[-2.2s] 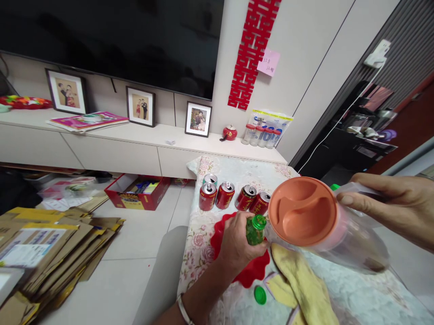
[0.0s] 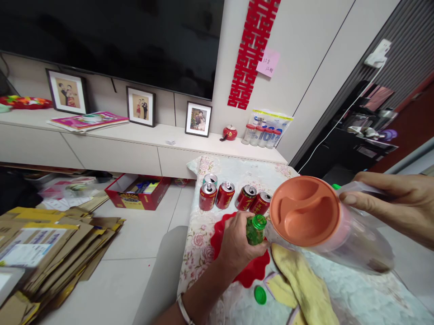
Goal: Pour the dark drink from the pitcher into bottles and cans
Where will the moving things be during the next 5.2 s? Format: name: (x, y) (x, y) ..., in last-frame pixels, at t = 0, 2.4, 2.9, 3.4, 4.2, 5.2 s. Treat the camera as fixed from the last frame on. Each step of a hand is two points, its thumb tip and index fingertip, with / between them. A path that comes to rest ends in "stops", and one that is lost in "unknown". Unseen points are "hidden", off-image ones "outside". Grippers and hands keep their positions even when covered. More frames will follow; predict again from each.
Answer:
clear pitcher with orange lid: hidden hidden hidden (324, 225) (318, 216) (304, 216)

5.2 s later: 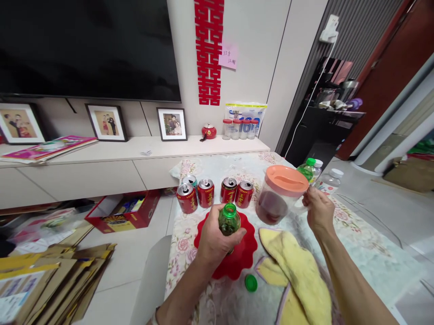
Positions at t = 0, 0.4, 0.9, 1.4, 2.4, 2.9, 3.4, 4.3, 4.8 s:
green bottle cap: (251, 283) (251, 283) (248, 286) (258, 235) (228, 210) (229, 209) (231, 207) (229, 208) (233, 209)
right hand: (309, 184)/(306, 195) (278, 268)/(276, 267) (247, 293)/(246, 278) (258, 239)/(255, 228) (230, 210)/(228, 218) (233, 210)/(231, 216) (229, 212)/(237, 212) (226, 207)/(226, 208) (277, 260)/(276, 244)

